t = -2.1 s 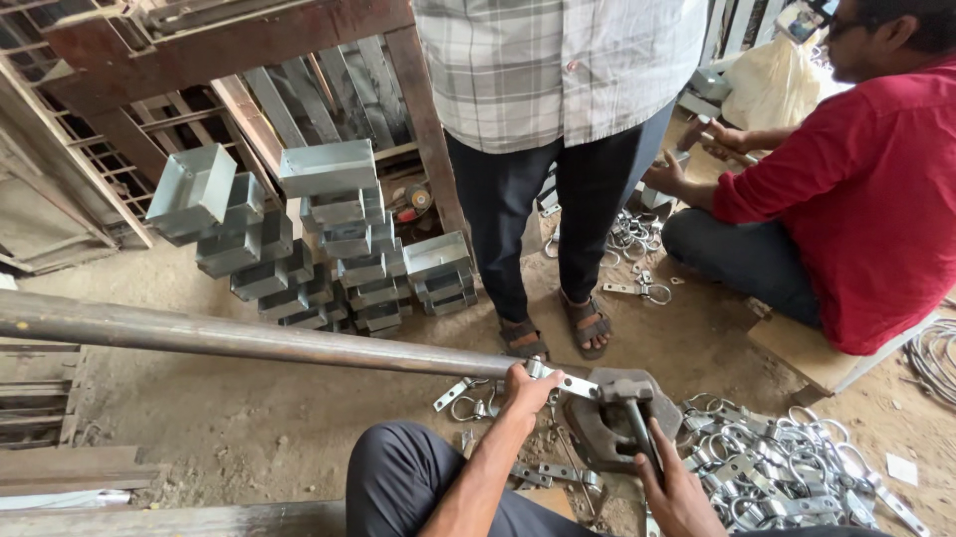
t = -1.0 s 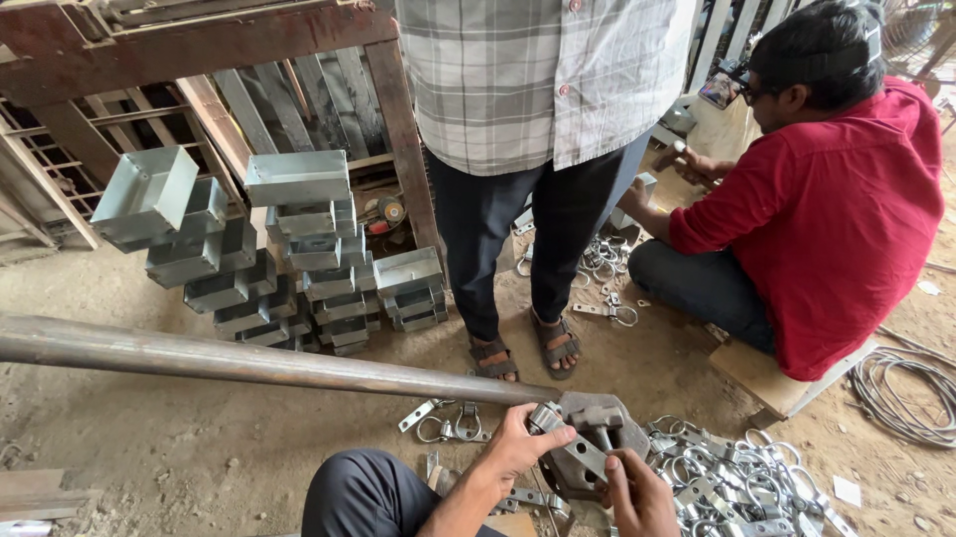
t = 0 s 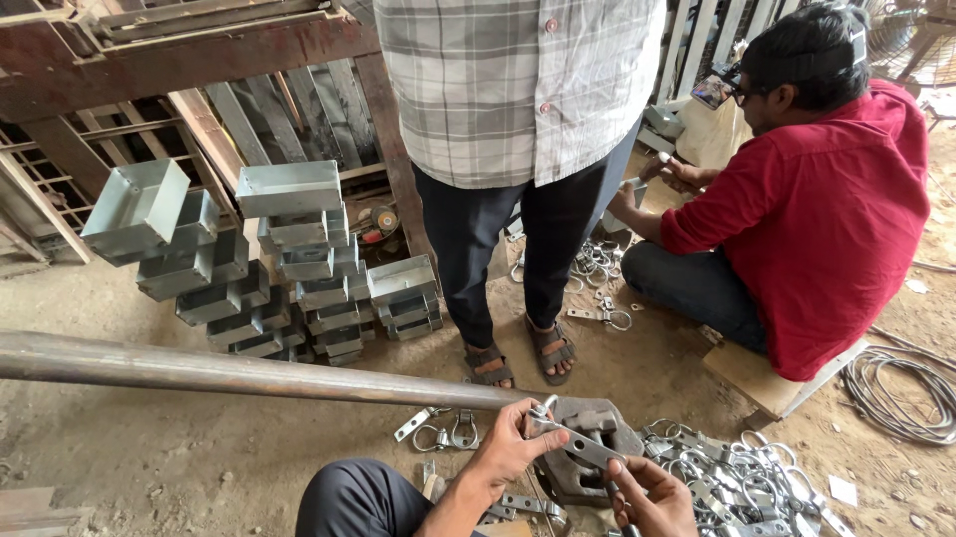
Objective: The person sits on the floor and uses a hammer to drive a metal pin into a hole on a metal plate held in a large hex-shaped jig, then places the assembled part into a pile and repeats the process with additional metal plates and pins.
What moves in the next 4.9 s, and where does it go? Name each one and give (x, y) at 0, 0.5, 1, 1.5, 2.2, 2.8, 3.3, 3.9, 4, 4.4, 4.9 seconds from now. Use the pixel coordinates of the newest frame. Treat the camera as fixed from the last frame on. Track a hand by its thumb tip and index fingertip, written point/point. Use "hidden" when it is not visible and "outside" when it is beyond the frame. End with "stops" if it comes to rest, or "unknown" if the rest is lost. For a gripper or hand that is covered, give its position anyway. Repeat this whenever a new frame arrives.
ball-peen hammer: (600, 445) (600, 445) (600, 445) (600, 445) (600, 445) (600, 445) (605, 463) (604, 472) (606, 471) (626, 447) (612, 435)
metal latch plate with ring: (575, 440) (572, 439) (582, 452) (583, 455) (576, 442) (555, 433) (532, 405) (541, 413) (539, 411) (532, 419) (538, 408)
left hand: (569, 435)/(556, 422) (575, 446)/(555, 433) (583, 457)/(565, 444) (584, 460)/(569, 447) (569, 435)/(561, 424) (549, 426)/(539, 425) (523, 407)/(518, 406) (520, 407)/(511, 413) (519, 408)/(511, 415) (521, 416)/(522, 425) (524, 408)/(522, 414)
right hand: (613, 464)/(608, 471) (604, 471)/(610, 482) (594, 472)/(594, 465) (595, 468)/(598, 470) (611, 462)/(617, 444) (614, 461)/(610, 440) (599, 502)/(612, 462) (611, 488)/(613, 455) (613, 491)/(614, 449) (600, 487)/(605, 436) (604, 475)/(615, 429)

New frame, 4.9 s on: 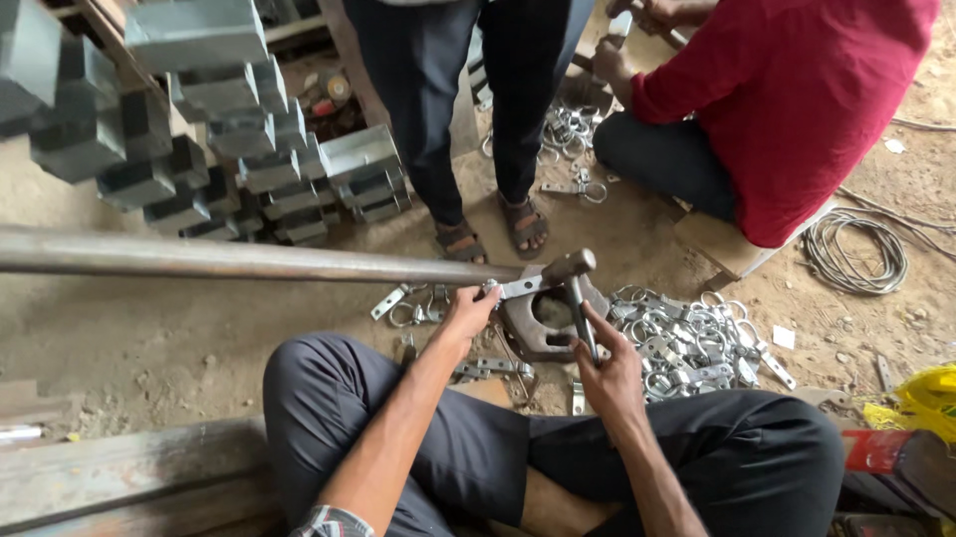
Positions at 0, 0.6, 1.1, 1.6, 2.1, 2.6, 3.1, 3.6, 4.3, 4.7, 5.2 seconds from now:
ball-peen hammer: (577, 300) (557, 299) (577, 307) (565, 306) (561, 307) (546, 283) (554, 277) (571, 307) (568, 322) (568, 328) (557, 321)
metal latch plate with ring: (511, 288) (509, 294) (508, 297) (505, 298) (504, 296) (502, 282) (512, 281) (487, 251) hidden hidden hidden
left hand: (496, 289)/(495, 295) (495, 297)/(495, 304) (486, 298)/(490, 307) (485, 301)/(490, 310) (483, 297)/(477, 300) (484, 281)/(489, 295) (485, 281)/(490, 292) (456, 251)/(462, 267) (592, 252)/(588, 268) (441, 340)/(441, 340) (442, 389)/(442, 382)
right hand: (575, 345)/(586, 302) (571, 352)/(570, 303) (581, 346)/(595, 302) (570, 352)/(578, 300) (570, 348)/(576, 301) (566, 334)/(564, 287) (570, 324)/(567, 281) (559, 337)/(568, 303) (560, 359)/(574, 318) (577, 380)/(575, 324) (572, 389)/(567, 332)

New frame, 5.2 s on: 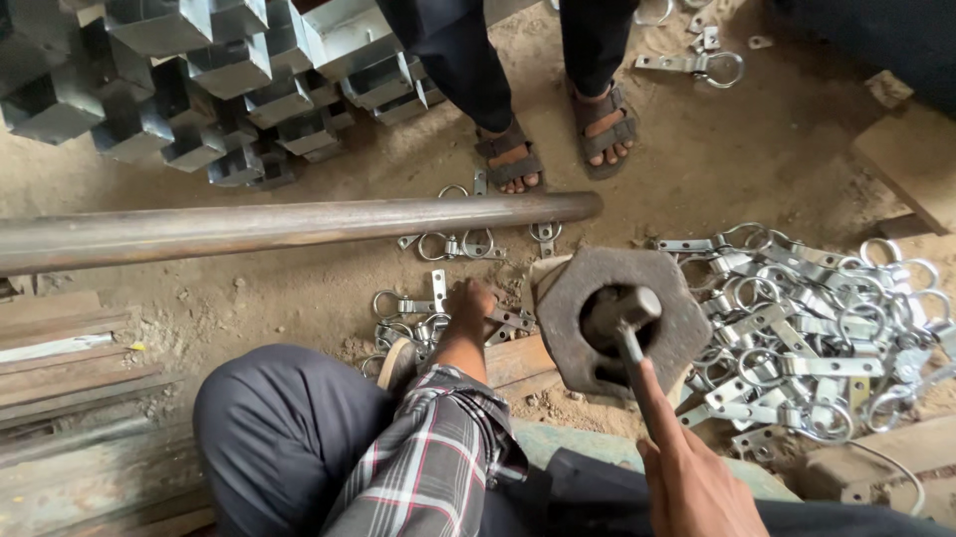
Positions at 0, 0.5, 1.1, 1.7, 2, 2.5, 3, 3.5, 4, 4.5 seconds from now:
ball-peen hammer: (633, 346) (613, 379) (626, 376) (650, 477) (626, 474) (626, 474) (626, 474) (626, 474) (626, 474) (622, 404)
metal latch plate with ring: hidden hidden hidden (512, 325) (615, 404) (608, 435) (629, 375) (625, 378) (651, 433) (555, 281)
left hand: (483, 334)/(485, 322) (474, 342)/(473, 330) (515, 280)/(505, 271) (473, 320)/(479, 328) (554, 375)/(551, 386) (545, 368)/(560, 390) (548, 342)/(553, 368) (550, 336)/(547, 343) (593, 431)/(620, 437) (531, 311)/(523, 281)
right hand: (640, 445)/(648, 355) (610, 426)/(616, 358) (629, 435)/(634, 377) (647, 479)/(682, 411) (734, 418)/(770, 351) outside/(858, 340) (763, 394)/(717, 372) (740, 395)/(723, 373) (758, 414)/(739, 371) (622, 416)/(635, 354)

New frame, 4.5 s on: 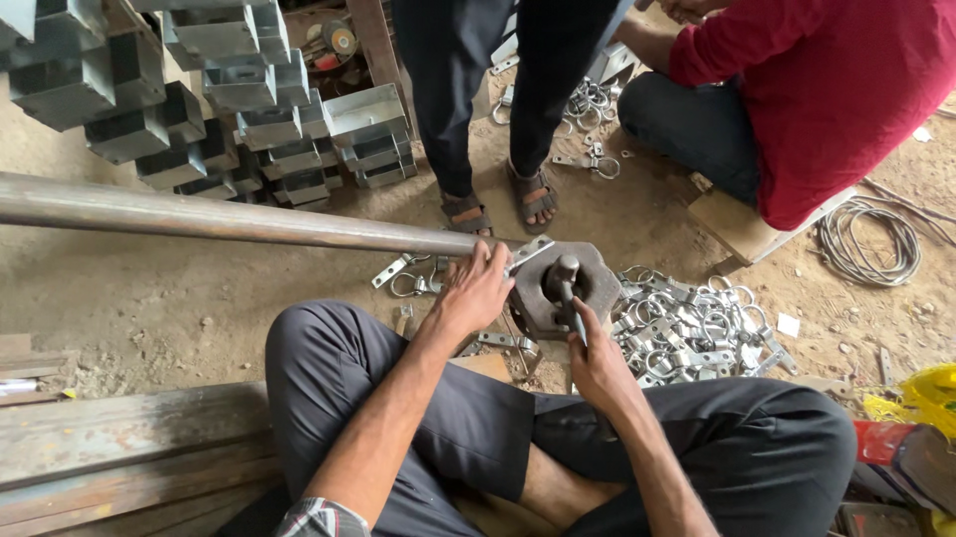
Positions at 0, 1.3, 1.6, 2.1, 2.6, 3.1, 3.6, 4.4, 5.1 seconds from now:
ball-peen hammer: (572, 303) (566, 285) (564, 285) (567, 288) (568, 282) (568, 282) (580, 260) (574, 250) (598, 271)
metal latch plate with ring: (521, 257) (513, 284) (512, 283) (506, 288) (508, 285) (512, 285) (522, 274) stops
left hand: (505, 278)/(499, 259) (490, 321)/(483, 269) (484, 321)/(480, 268) (490, 318)/(470, 271) (493, 323)/(480, 290) (482, 321)/(472, 288) (482, 310)/(475, 287) (475, 307)/(471, 291) (493, 305)/(478, 261)
right hand: (571, 334)/(575, 297) (565, 332)/(572, 280) (562, 334)/(571, 284) (557, 335)/(567, 285) (569, 333)/(576, 279) (561, 330)/(573, 277) (578, 311)/(589, 266) (575, 306)/(573, 263) (593, 314)/(608, 268)

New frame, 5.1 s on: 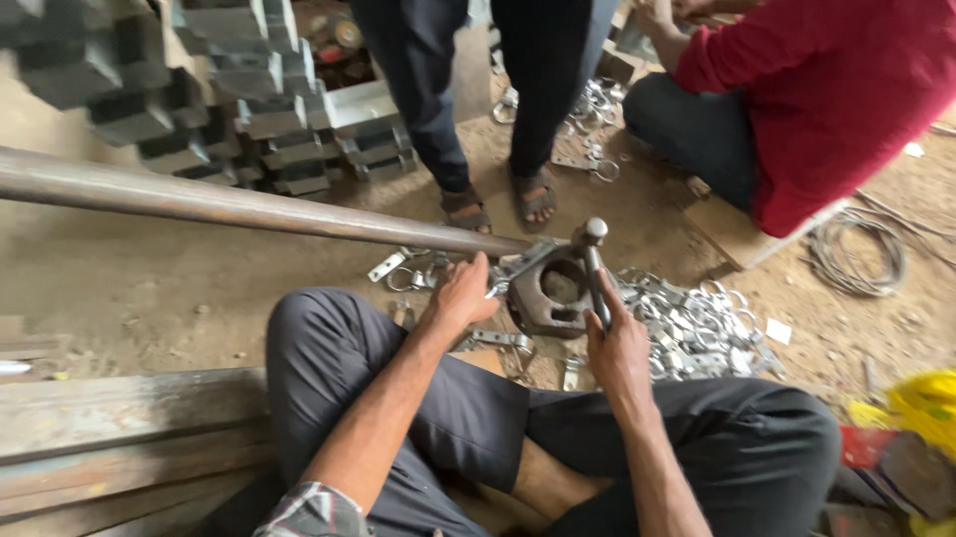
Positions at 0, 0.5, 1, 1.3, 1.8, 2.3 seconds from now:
ball-peen hammer: (595, 268) (597, 272) (594, 272) (596, 253) (562, 269) (591, 233)
left hand: (490, 302)/(477, 258) (507, 292)/(502, 292) (509, 321)/(496, 277) (508, 322)/(490, 273) (505, 324)/(481, 267) (495, 320)/(484, 289)
right hand: (588, 312)/(604, 267) (589, 319)/(607, 277) (588, 317)/(604, 277) (590, 307)/(610, 261) (568, 318)/(568, 264) (584, 290)/(593, 245)

